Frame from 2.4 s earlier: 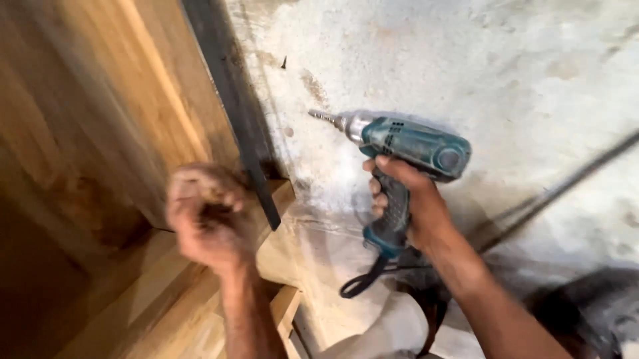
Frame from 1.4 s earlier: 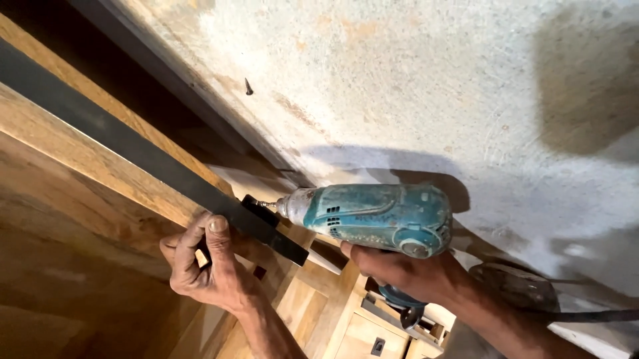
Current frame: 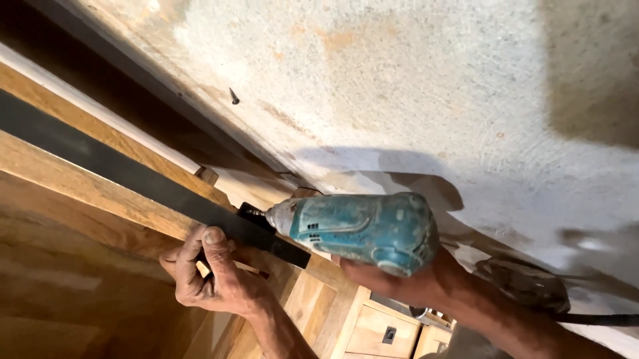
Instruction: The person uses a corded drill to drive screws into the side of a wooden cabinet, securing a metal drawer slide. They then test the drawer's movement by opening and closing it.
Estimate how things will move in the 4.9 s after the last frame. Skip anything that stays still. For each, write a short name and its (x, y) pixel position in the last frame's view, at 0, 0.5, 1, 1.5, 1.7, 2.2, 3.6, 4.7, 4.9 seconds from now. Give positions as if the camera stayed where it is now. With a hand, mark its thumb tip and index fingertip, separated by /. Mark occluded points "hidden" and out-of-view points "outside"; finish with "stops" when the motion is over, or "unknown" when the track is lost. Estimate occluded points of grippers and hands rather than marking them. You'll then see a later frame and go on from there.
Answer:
teal corded drill: (359, 234) (390, 232) (484, 214) (476, 215) stops
small wooden shim: hidden hidden hidden hidden hidden hidden (304, 282) (224, 187) (241, 184)
left hand: (214, 230)/(214, 228) (215, 230)/(211, 226) (209, 230)/(218, 225) (200, 237)/(217, 229) (201, 238)/(217, 232) (203, 235)/(222, 233) outside/(232, 302) (340, 268)/(336, 261) (337, 251)/(332, 240)
right hand: (348, 262)/(347, 261) (364, 272)/(364, 267) (442, 271)/(455, 245) (271, 192)/(263, 195) (262, 200)/(252, 205) (265, 199)/(257, 204) (295, 291)/(295, 266) (230, 188)/(213, 176) (250, 187)/(236, 178)

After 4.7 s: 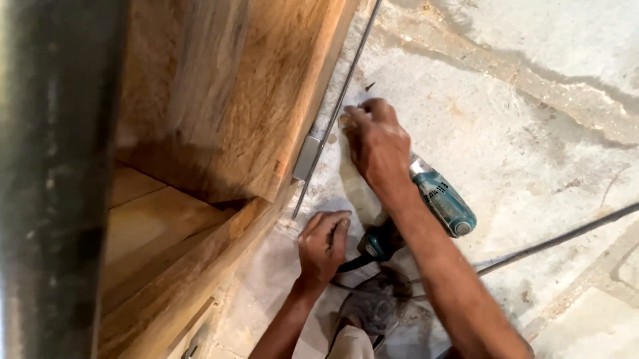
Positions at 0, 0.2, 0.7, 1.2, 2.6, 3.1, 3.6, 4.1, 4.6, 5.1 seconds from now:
small wooden shim: (346, 120) (346, 128) (369, 190) (368, 213) (344, 179) (312, 121) (314, 130) hidden hidden hidden
left hand: (344, 221)/(347, 213) (343, 211)/(343, 202) (358, 212)/(353, 191) (357, 226)/(352, 208) (336, 205)/(335, 189) (315, 202)/(326, 194) (315, 199)/(326, 189) (320, 195)/(335, 183) (325, 187)/(340, 179) (329, 190)/(341, 181)
right hand: (358, 123)/(358, 110) (352, 133)/(352, 122) (387, 184)/(383, 175) (391, 209)/(391, 202) (358, 172)/(354, 160) (319, 130)/(312, 119) (317, 126)/(307, 117) (314, 125)/(306, 124) (312, 127)/(303, 123) (310, 129)/(304, 125)

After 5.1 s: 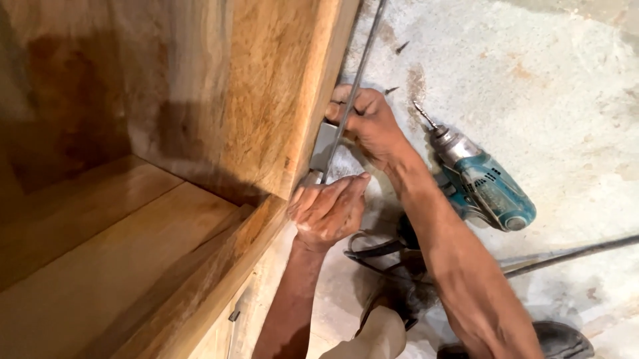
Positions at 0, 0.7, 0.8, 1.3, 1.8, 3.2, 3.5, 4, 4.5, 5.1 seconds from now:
black screw: (401, 48) (401, 48) (401, 48) (401, 48) (401, 48) (417, 48) hidden hidden hidden hidden
black screw: (390, 91) (390, 91) (390, 91) (390, 91) (390, 91) hidden hidden (404, 92) hidden hidden
left hand: (352, 186)/(365, 179) (373, 210)/(375, 198) (385, 203)/(388, 191) (364, 204)/(363, 196) (369, 206)/(371, 197) (373, 212)/(373, 203) (374, 215)/(373, 205) (376, 218)/(373, 208) (382, 216)/(379, 206) (373, 217)/(401, 227)
right hand: (328, 112)/(322, 106) (350, 114)/(341, 114) (365, 133)/(357, 119) (343, 130)/(333, 109) (354, 96)/(331, 87) (407, 62)/(415, 39) (414, 84)/(408, 77) (403, 104)/(404, 79) (412, 86)/(422, 82) (566, 155)/(538, 159)

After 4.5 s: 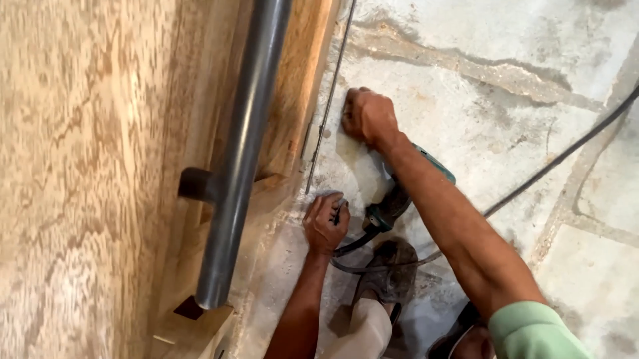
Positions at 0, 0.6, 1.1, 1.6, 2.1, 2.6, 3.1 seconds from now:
wooden sliding cabinet door: hidden outside outside outside outside outside (458, 38)
left hand: (344, 203)/(341, 194) (340, 175)/(359, 183) (347, 174)/(363, 165) outside outside outside (447, 340)/(484, 280)
right hand: (350, 110)/(355, 108) (424, 99)/(419, 115) (471, 178)/(464, 196) (461, 161)/(449, 169) (455, 170)/(443, 178) (476, 175)/(461, 179) (519, 153)/(500, 158)

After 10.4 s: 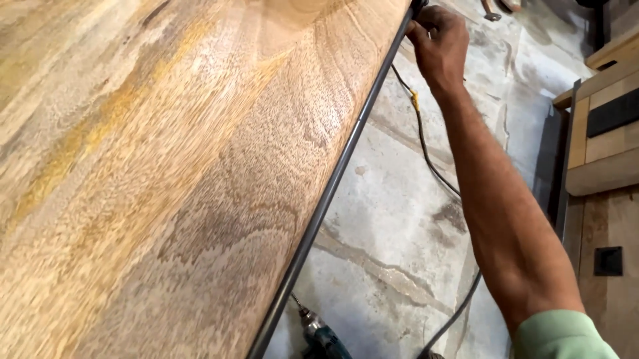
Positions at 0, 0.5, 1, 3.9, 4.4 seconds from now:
wooden sliding cabinet door: (417, 8) (400, 47) (332, 219) (346, 185) hidden
wooden-handled hammer: (489, 10) (489, 10) hidden hidden (390, 149)
right hand: (411, 21)/(419, 14) (389, 69)/(396, 61) (311, 247)/(320, 236) (326, 218)/(350, 202) (388, 172)/(395, 176)

